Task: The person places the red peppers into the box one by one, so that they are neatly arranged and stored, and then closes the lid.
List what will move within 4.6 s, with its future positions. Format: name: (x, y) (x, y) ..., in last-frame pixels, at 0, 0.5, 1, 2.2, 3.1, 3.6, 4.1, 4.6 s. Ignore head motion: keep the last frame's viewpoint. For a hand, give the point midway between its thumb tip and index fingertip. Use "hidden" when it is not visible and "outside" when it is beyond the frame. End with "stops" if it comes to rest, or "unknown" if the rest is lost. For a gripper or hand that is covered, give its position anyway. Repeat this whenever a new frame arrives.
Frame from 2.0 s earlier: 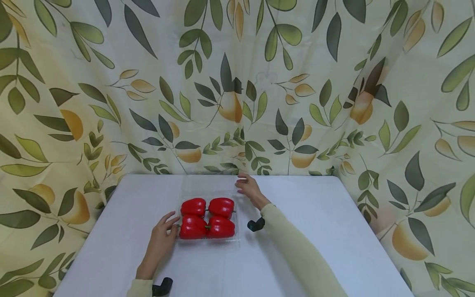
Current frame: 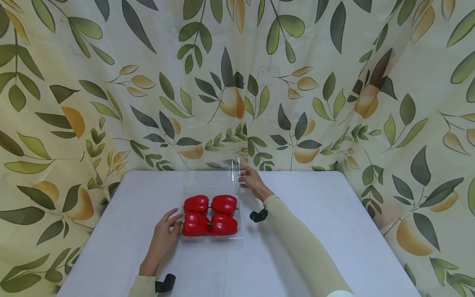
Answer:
left hand: (190, 218) (190, 218) (191, 217) (191, 216) (178, 186) (182, 167) (183, 170) (184, 174)

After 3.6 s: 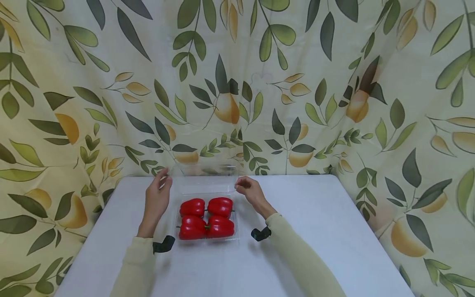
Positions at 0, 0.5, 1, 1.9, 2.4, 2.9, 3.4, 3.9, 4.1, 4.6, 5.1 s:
clear plastic clamshell box lid: (206, 172) (206, 175) (205, 179) (205, 188) (206, 194) (207, 197) (208, 202) stops
left hand: (177, 172) (178, 175) (179, 179) (179, 193) (182, 200) (183, 205) (184, 211) (185, 216) stops
right hand: (245, 185) (246, 184) (249, 176) (245, 192) (246, 196) (245, 203) (245, 209) (245, 212) stops

